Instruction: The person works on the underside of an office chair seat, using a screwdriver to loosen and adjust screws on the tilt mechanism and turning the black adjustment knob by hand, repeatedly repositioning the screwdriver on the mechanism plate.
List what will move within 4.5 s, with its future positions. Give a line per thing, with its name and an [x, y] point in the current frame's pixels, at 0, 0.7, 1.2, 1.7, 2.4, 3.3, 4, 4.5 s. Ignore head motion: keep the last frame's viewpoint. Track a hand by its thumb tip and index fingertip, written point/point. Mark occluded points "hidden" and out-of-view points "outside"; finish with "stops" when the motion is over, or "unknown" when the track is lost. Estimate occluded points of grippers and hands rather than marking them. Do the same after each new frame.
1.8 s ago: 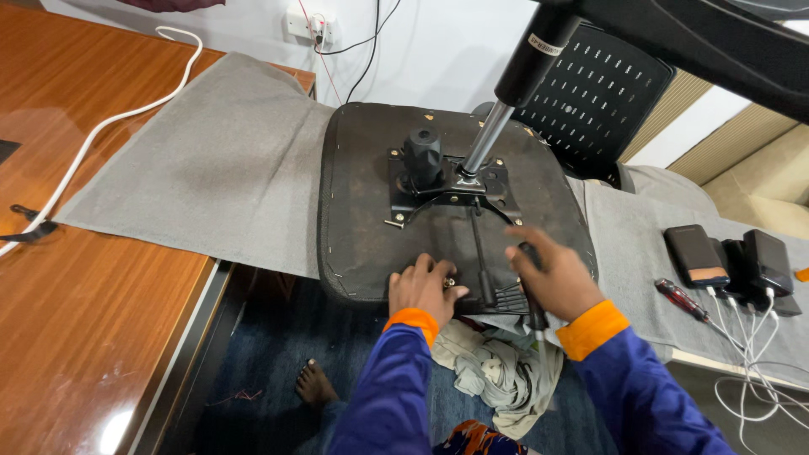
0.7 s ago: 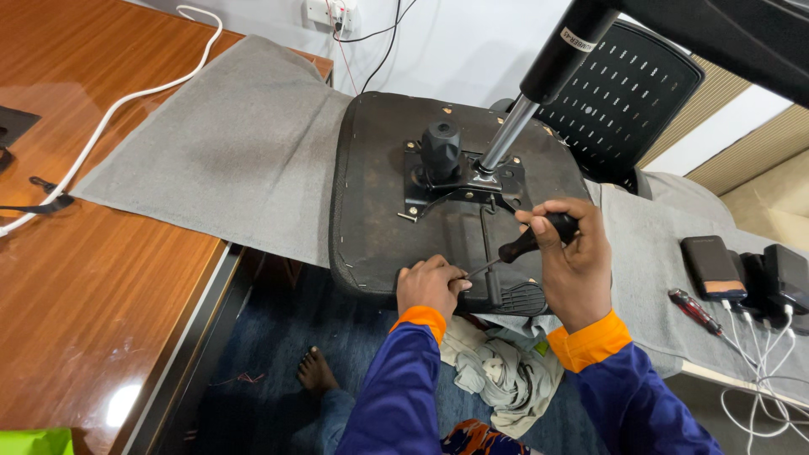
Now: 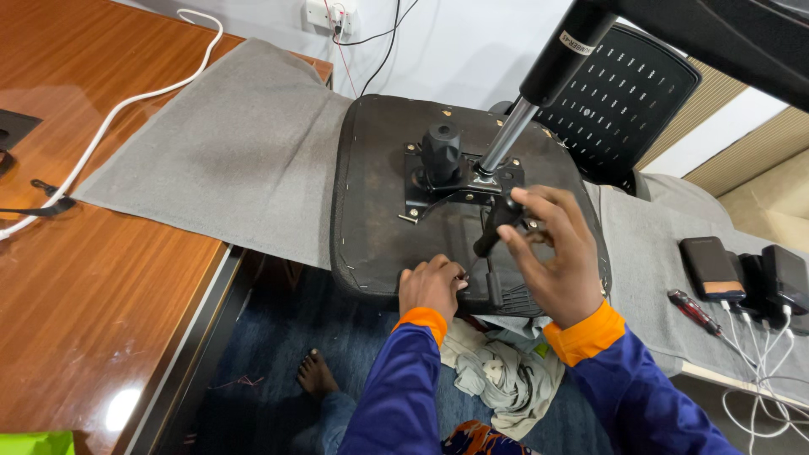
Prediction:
black-handled screwdriver: [493, 233] [507, 248] [507, 235] [509, 241] [508, 228] [510, 236] stops
right hand: [503, 234]/[516, 194] [508, 256]/[505, 228] [508, 230]/[528, 213] [528, 235]/[544, 222] [523, 226]/[514, 200] [527, 233]/[521, 201] [535, 238]/[513, 212] [528, 236]/[521, 206]

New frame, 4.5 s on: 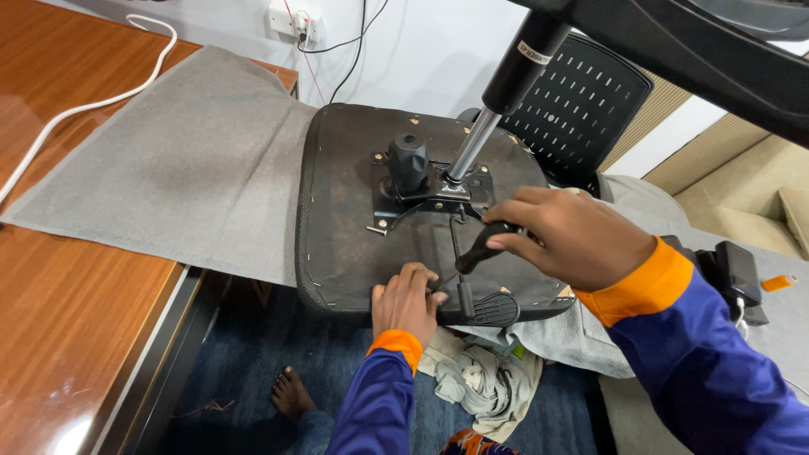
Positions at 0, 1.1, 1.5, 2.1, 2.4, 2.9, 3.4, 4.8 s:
right hand: [492, 248]/[485, 217] [495, 263]/[475, 232] [491, 269]/[479, 239] [503, 262]/[503, 237] [489, 270]/[476, 239] [489, 260]/[501, 239] [474, 248]/[497, 237] [497, 256]/[499, 222]

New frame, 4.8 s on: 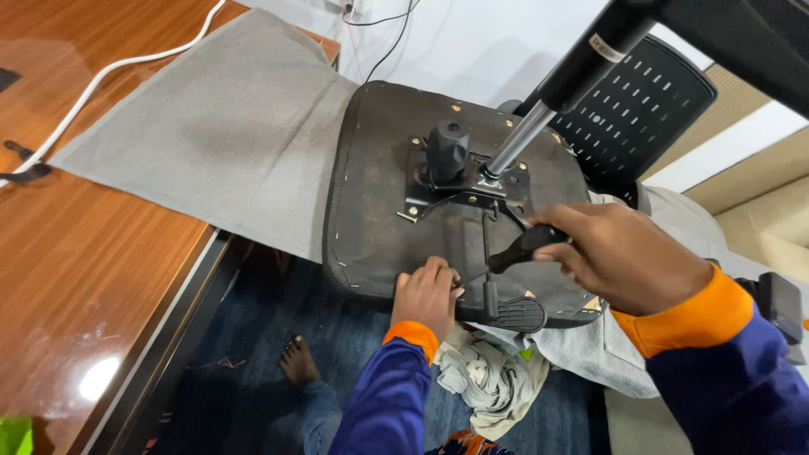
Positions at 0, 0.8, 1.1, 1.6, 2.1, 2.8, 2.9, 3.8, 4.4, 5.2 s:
black-handled screwdriver: [513, 253] [513, 254] [519, 252] [519, 250] [510, 251] [504, 261] [500, 257] [499, 263] [513, 262] [512, 261]
right hand: [530, 260]/[535, 224] [521, 238]/[536, 229] [531, 246]/[535, 223] [541, 239]/[550, 224] [519, 235]/[540, 223] [513, 265]/[535, 231] [510, 283]/[491, 249] [500, 246]/[541, 260] [523, 252]/[551, 244] [520, 271]/[508, 243]

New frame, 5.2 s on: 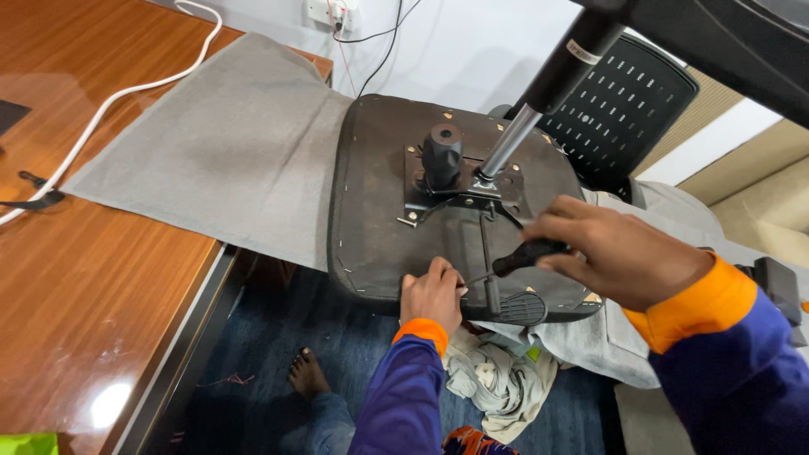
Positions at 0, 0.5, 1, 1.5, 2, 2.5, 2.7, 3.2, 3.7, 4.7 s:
black-handled screwdriver: [518, 258] [522, 261] [512, 247] [537, 264] [650, 298] [660, 334] [672, 316] [705, 259] [662, 211] [620, 184]
left hand: [462, 290]/[459, 286] [464, 289]/[458, 286] [464, 287]/[456, 279] [465, 285]/[459, 270] [463, 267]/[450, 260] [454, 265]/[449, 250] [502, 259]/[501, 244] [545, 250]/[529, 242] [514, 228]/[510, 219] [516, 223]/[513, 222]
right hand: [526, 266]/[514, 240] [530, 271]/[535, 244] [515, 252]/[524, 241] [533, 264]/[557, 258] [670, 305]/[676, 302] [676, 344]/[683, 326] [688, 330]/[694, 312] [738, 264]/[742, 243] [678, 218]/[697, 184] [631, 182]/[632, 147]

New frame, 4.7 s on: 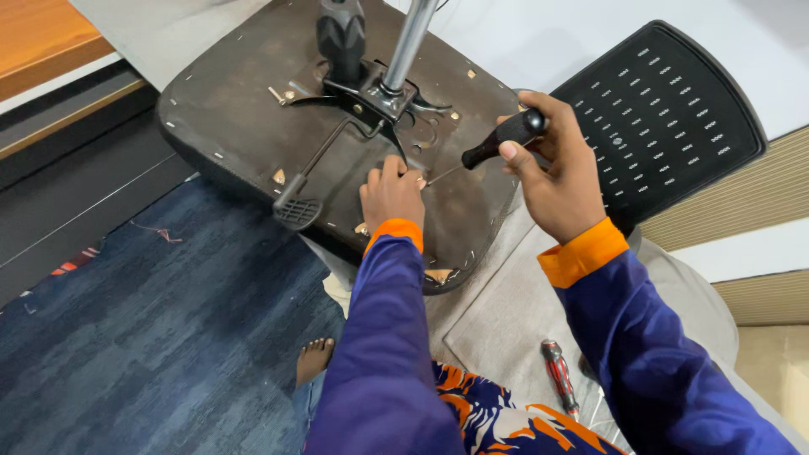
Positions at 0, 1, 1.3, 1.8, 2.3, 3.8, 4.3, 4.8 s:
black-handled screwdriver: [490, 145] [490, 140] [486, 138] [482, 121] [476, 122] [471, 137] [465, 143] [467, 133]
left hand: [420, 183]/[418, 180] [421, 183]/[418, 179] [423, 187]/[418, 183] [423, 186]/[421, 179] [426, 186]/[421, 178] [424, 204]/[421, 175] [422, 203]/[422, 176] [419, 194]/[420, 174]
right hand: [505, 148]/[521, 99] [507, 146]/[521, 96] [500, 139]/[515, 87] [499, 95]/[506, 62] [483, 105]/[495, 66] [494, 127]/[507, 85] [478, 132]/[491, 101] [481, 125]/[495, 87]

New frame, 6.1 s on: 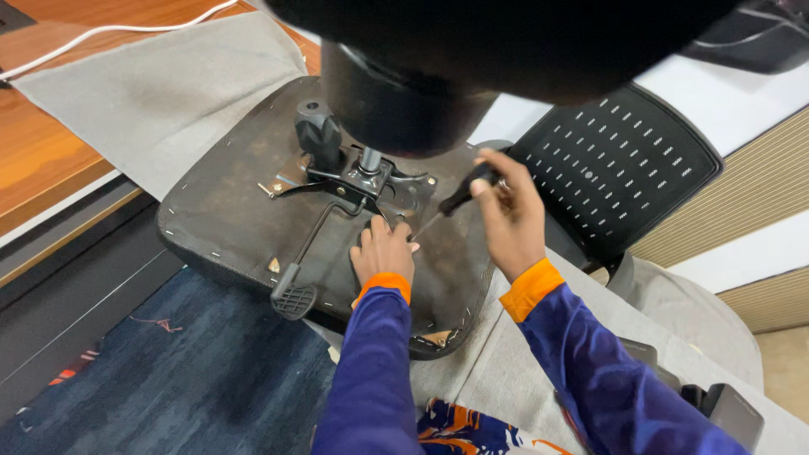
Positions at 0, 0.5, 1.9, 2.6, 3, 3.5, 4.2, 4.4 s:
black-handled screwdriver: [461, 193] [459, 287] [457, 288] [456, 292] [459, 290] [454, 298] stops
right hand: [478, 190]/[484, 158] [470, 254]/[466, 237] [466, 259]/[462, 245] [466, 261]/[462, 246] [468, 259]/[464, 245] [465, 264]/[463, 250] [466, 273]/[471, 258] [465, 272]/[472, 258]

